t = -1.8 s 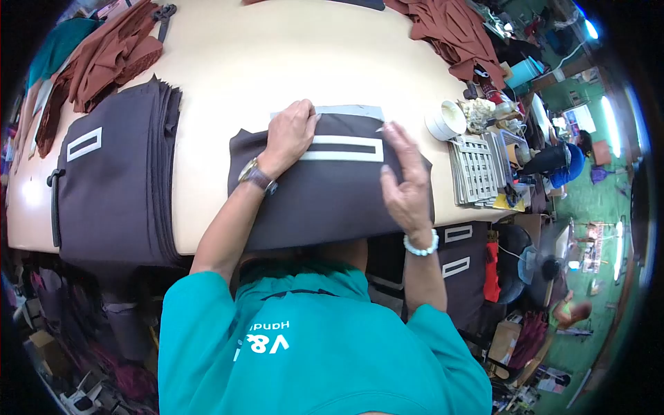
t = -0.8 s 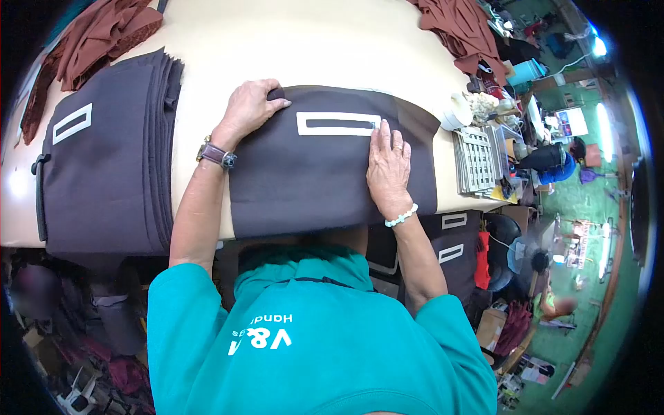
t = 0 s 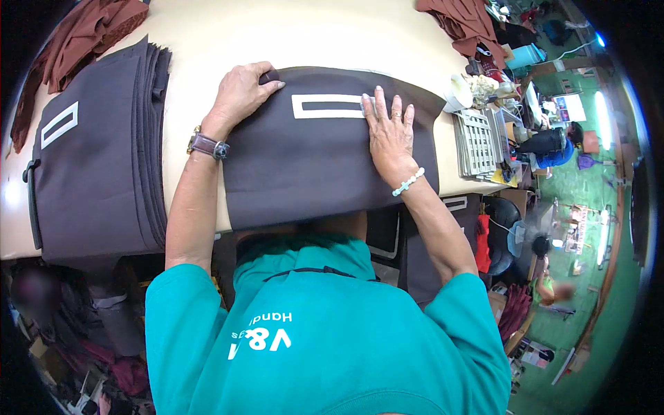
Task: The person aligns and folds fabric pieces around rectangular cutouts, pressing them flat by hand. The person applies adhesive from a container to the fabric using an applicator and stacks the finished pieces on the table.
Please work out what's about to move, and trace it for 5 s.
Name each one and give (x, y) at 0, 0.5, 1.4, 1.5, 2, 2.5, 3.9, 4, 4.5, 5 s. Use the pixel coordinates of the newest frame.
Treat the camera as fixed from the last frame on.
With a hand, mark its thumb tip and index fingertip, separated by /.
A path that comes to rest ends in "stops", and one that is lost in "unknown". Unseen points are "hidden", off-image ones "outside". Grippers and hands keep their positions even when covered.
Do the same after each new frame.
dark fabric panel with white rectangular frame: (332, 145) (328, 143) (332, 146) (332, 145) (335, 146) (357, 144) (346, 104) (349, 123) (342, 117) (334, 78)
left hand: (280, 82)/(268, 79) (265, 68)/(259, 56) (254, 206)/(229, 187) (254, 206)/(229, 187) (253, 205)/(228, 186) (255, 185)/(250, 186) (226, 162)/(226, 136) (238, 195)/(237, 157) (243, 70)/(244, 65) (253, 31)/(252, 12)
right hand: (379, 130)/(368, 96) (328, 125)/(308, 93) (340, 129)/(300, 124) (346, 123)/(312, 110) (338, 131)/(303, 128) (432, 181)/(456, 164) (433, 156)/(449, 127) (431, 179)/(446, 150) (433, 91)/(470, 78) (424, 65)/(454, 43)

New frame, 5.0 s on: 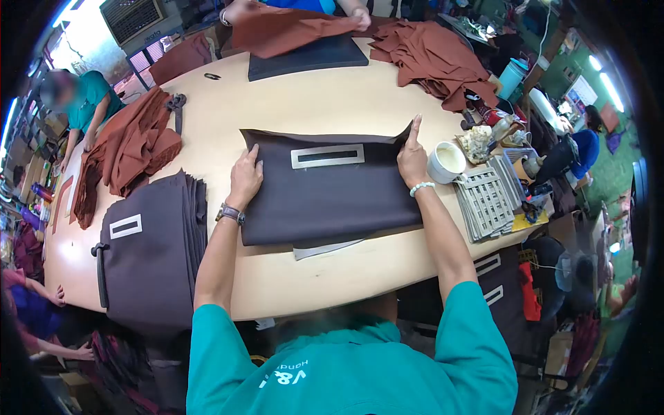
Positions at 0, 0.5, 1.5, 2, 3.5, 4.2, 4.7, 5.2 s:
dark fabric panel with white rectangular frame: (330, 190) (326, 174) (329, 162) (332, 172) stops
left hand: (260, 163)/(255, 147) (260, 147)/(255, 130) (254, 127)/(258, 116) (263, 137)/(263, 129) (258, 134)/(258, 130) stops
right hand: (409, 148)/(424, 116) (390, 124)/(410, 100) (398, 115)/(414, 99) (399, 118)/(413, 102) (399, 121)/(423, 111) stops

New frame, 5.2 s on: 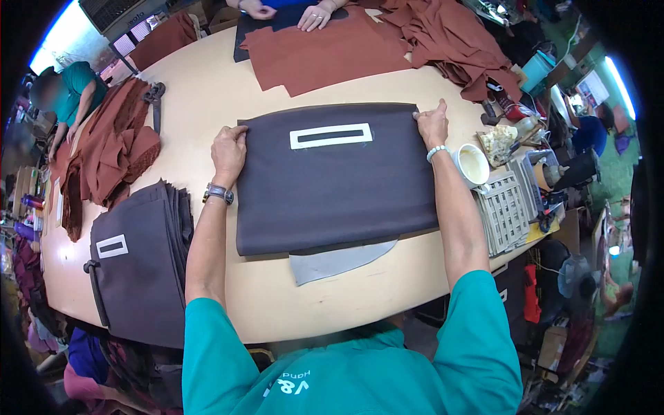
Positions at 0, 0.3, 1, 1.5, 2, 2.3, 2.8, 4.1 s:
dark fabric panel with white rectangular frame: (334, 176) (335, 177) (349, 189) (346, 195) (346, 216) (347, 213) (341, 215) (375, 219)
left hand: (242, 133)/(245, 128) (264, 139)/(247, 133) (272, 149)/(247, 127) (432, 266)/(416, 226) (290, 281)/(269, 256) (264, 268)/(267, 250) (264, 259)/(268, 244) (253, 256)/(259, 237)
right hand: (416, 114)/(444, 101) (412, 106)/(438, 88) (438, 243)/(465, 219) (445, 242)/(468, 221) (445, 236)/(474, 214) (442, 220)/(478, 198) (444, 217)/(477, 198) (442, 221)/(470, 200)

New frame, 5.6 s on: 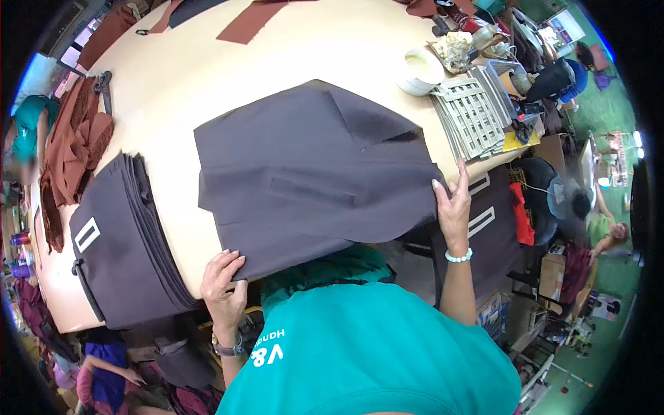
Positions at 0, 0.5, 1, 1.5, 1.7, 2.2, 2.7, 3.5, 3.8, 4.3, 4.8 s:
dark fabric panel with white rectangular frame: (320, 182) (316, 191) (319, 194) (312, 190) (314, 184) (301, 170) (320, 178) (319, 182) (324, 181) (426, 205) (493, 319)
left hand: (237, 280)/(240, 262) (257, 277)/(251, 254) (249, 280)/(250, 253) (255, 279)/(251, 254) (252, 280)/(251, 254) (243, 283)/(240, 253) (240, 285)/(234, 261) (248, 276)/(240, 256) (230, 205)/(223, 184) (357, 195)/(364, 172) (476, 314)/(494, 307)
right hand: (435, 181)/(461, 157) (383, 251)/(394, 222) (408, 212)/(383, 186) (385, 161)/(365, 131) (380, 85)/(372, 51) (401, 115)/(430, 84) (430, 161)/(454, 133) (426, 144)/(451, 118) (400, 118)/(432, 95) (495, 212)/(513, 199) (529, 317)/(541, 308)

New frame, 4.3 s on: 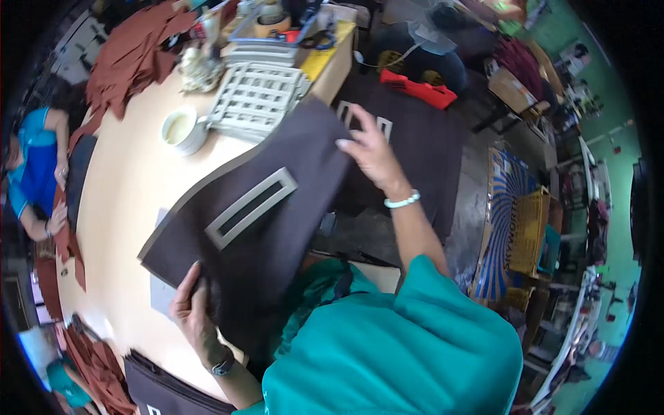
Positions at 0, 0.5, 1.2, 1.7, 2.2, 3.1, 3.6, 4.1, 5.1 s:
dark fabric panel with white rectangular frame: (259, 226) (476, 205) (429, 163) stops
dark fabric panel with white rectangular frame: (166, 396) (166, 396) (166, 396) (166, 396) (166, 396) outside (199, 342) (189, 310) (190, 305)
left hand: (199, 284)/(191, 264) (437, 234)/(448, 209) (408, 233)/(393, 200) (354, 232)/(343, 210) (180, 379)/(170, 380) (164, 385)/(169, 381) (222, 307)/(208, 299) (186, 346)/(173, 356) (191, 362)/(177, 360)
right hand: (338, 145)/(349, 109) (516, 155)/(519, 135) (424, 108)/(422, 90) (367, 99)/(389, 73) (213, 309)/(172, 292) (204, 319)/(174, 292) (191, 257)/(173, 222) (167, 220)/(151, 190) (162, 198)/(142, 170)

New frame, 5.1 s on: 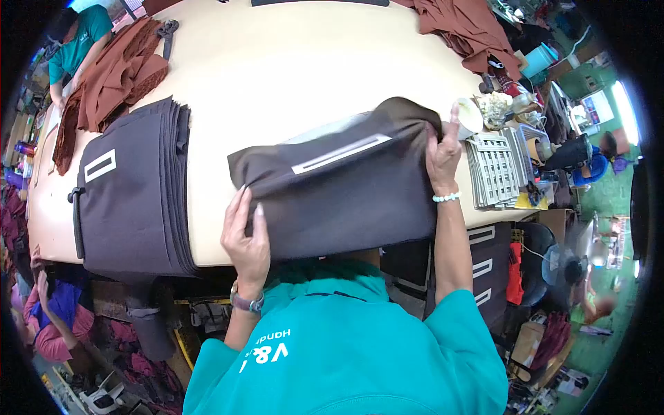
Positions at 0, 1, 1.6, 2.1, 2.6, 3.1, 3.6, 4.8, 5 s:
dark fabric panel with white rectangular frame: (337, 187) (359, 186) (353, 188) (340, 185) (341, 185) (345, 185) (350, 185) (349, 188) (362, 191)
left hand: (257, 208)/(249, 189) (277, 206)/(260, 184) (276, 207)/(259, 187) (276, 207)/(259, 186) (276, 207)/(259, 188) (278, 208)/(261, 188) (274, 209)/(261, 188) (272, 250)/(262, 223) (267, 217)/(244, 174)
right hand: (428, 125)/(456, 105) (449, 121)/(468, 117) (472, 143)/(463, 130) (389, 160)/(368, 133) (380, 161)/(380, 134) (383, 156)/(365, 126) (340, 170)/(328, 138) (447, 209)/(474, 189) (463, 176)/(478, 154)

